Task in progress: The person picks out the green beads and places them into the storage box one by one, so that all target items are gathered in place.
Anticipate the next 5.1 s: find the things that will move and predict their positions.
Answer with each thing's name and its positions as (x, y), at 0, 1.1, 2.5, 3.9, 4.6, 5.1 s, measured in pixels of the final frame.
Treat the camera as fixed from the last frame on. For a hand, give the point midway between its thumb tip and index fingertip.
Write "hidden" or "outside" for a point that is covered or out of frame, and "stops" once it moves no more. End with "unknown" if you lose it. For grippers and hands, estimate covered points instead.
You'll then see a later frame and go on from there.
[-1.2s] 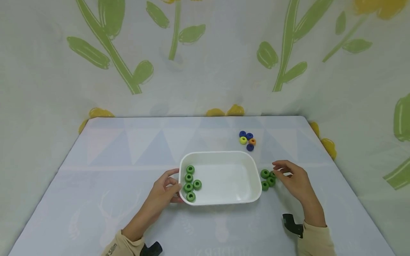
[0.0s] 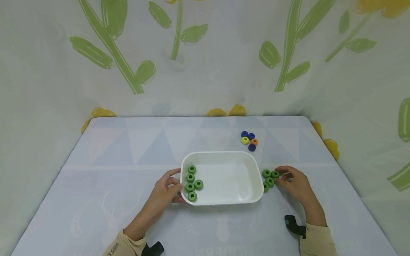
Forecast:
green bead: (275, 174) (266, 162) (205, 190) (200, 193) stops
right hand: (275, 177) (265, 163) (204, 193) (215, 177) (268, 166) (268, 171)

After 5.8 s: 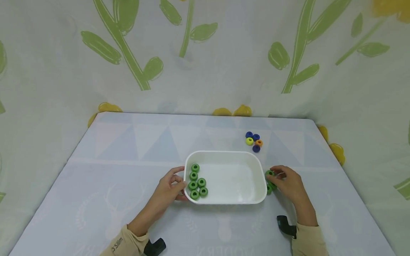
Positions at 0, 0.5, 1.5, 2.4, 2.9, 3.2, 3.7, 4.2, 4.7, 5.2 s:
green bead: (270, 174) (271, 172) (229, 166) (211, 174) (205, 173) stops
right hand: (269, 174) (270, 171) (227, 168) (212, 175) (207, 175) (205, 176) (205, 175) (223, 167) (270, 166) (278, 178)

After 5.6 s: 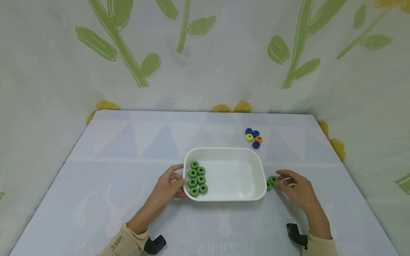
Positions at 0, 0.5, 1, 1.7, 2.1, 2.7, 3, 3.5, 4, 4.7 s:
green bead: (272, 181) (273, 181) (273, 179) (275, 175) (270, 164) (233, 166) (223, 174) (217, 172) (209, 166) (202, 162)
right hand: (275, 178) (273, 182) (273, 181) (275, 177) (270, 165) (231, 170) (222, 177) (217, 175) (211, 171) (204, 173)

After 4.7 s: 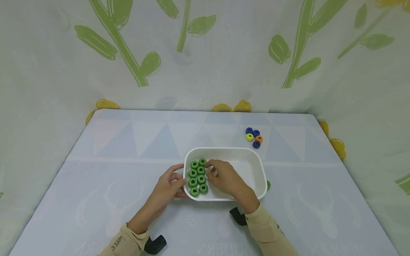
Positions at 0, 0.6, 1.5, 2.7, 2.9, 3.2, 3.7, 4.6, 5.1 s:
green bead: (268, 185) (268, 185) (268, 185) (268, 184) (269, 183) (274, 178) (269, 169) (217, 181) (214, 185)
right hand: (205, 172) (212, 171) (272, 177) (265, 186) (266, 185) (273, 180) (268, 170) (216, 185) (213, 188)

